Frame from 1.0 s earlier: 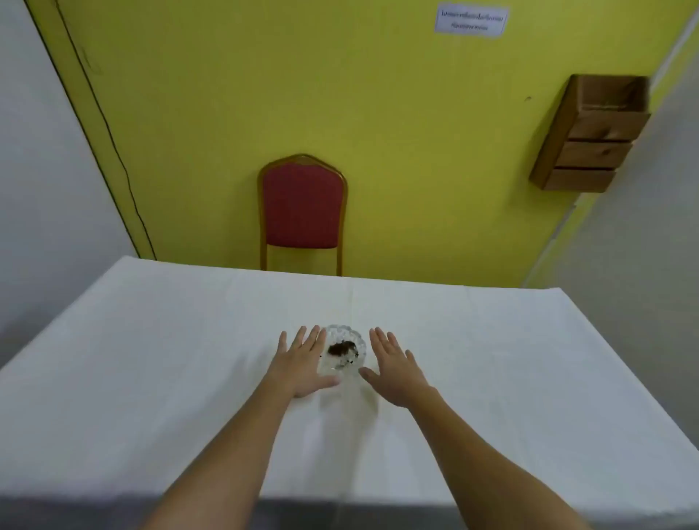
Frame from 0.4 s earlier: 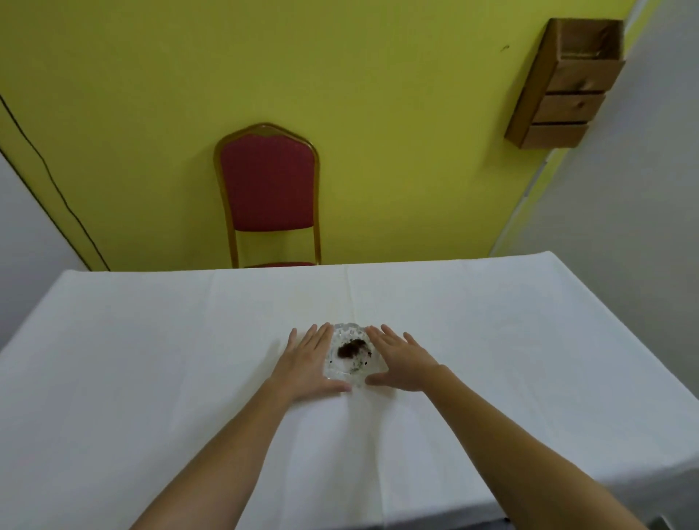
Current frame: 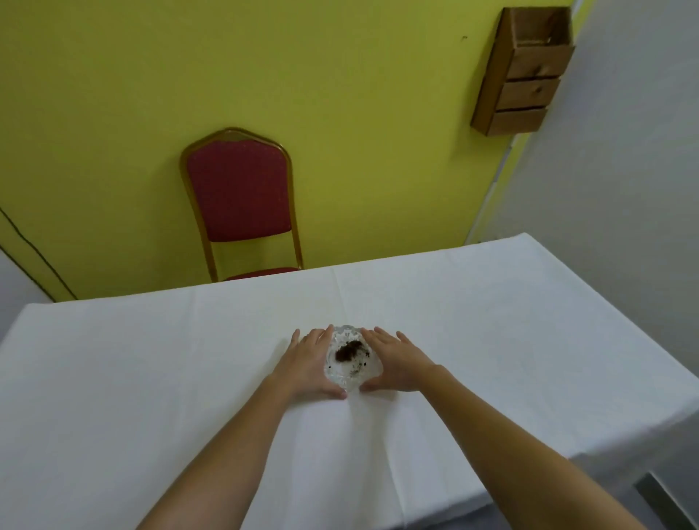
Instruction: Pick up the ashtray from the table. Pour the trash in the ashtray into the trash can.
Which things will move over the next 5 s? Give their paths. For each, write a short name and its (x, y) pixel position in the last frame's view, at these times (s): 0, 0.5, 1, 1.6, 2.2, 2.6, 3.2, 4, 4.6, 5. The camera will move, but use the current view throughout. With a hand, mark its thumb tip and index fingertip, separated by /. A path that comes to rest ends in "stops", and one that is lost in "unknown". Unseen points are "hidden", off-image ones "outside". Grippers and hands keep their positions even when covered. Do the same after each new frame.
clear glass ashtray: (351, 356) (369, 341) (522, 331) outside outside outside outside outside outside outside
left hand: (350, 392)/(332, 321) (364, 373)/(351, 300) (513, 366)/(503, 287) outside outside outside outside outside outside outside
right hand: (357, 385)/(362, 324) (376, 374)/(381, 313) (542, 366)/(541, 306) outside outside outside outside outside outside outside

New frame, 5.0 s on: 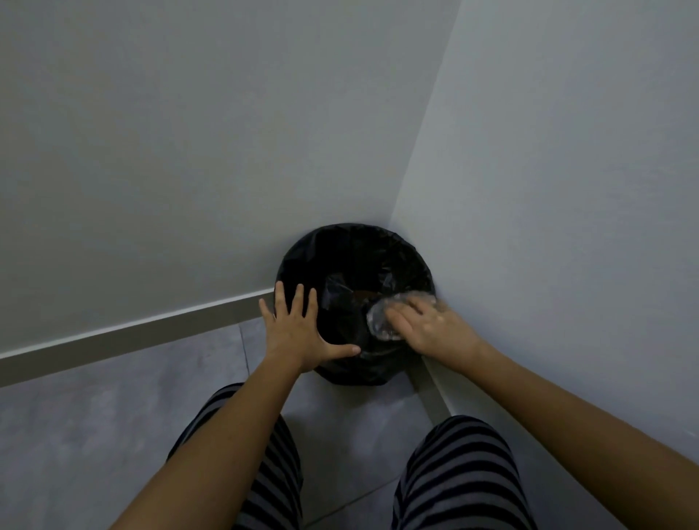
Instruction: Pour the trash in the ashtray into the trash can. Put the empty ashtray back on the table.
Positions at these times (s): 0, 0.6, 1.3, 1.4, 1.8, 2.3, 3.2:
clear glass ashtray: (395, 316) (395, 253) hidden hidden hidden hidden hidden
left hand: (357, 348)/(312, 286) (367, 320)/(320, 261) unknown
right hand: (401, 316)/(391, 306) (408, 253)/(408, 233) unknown

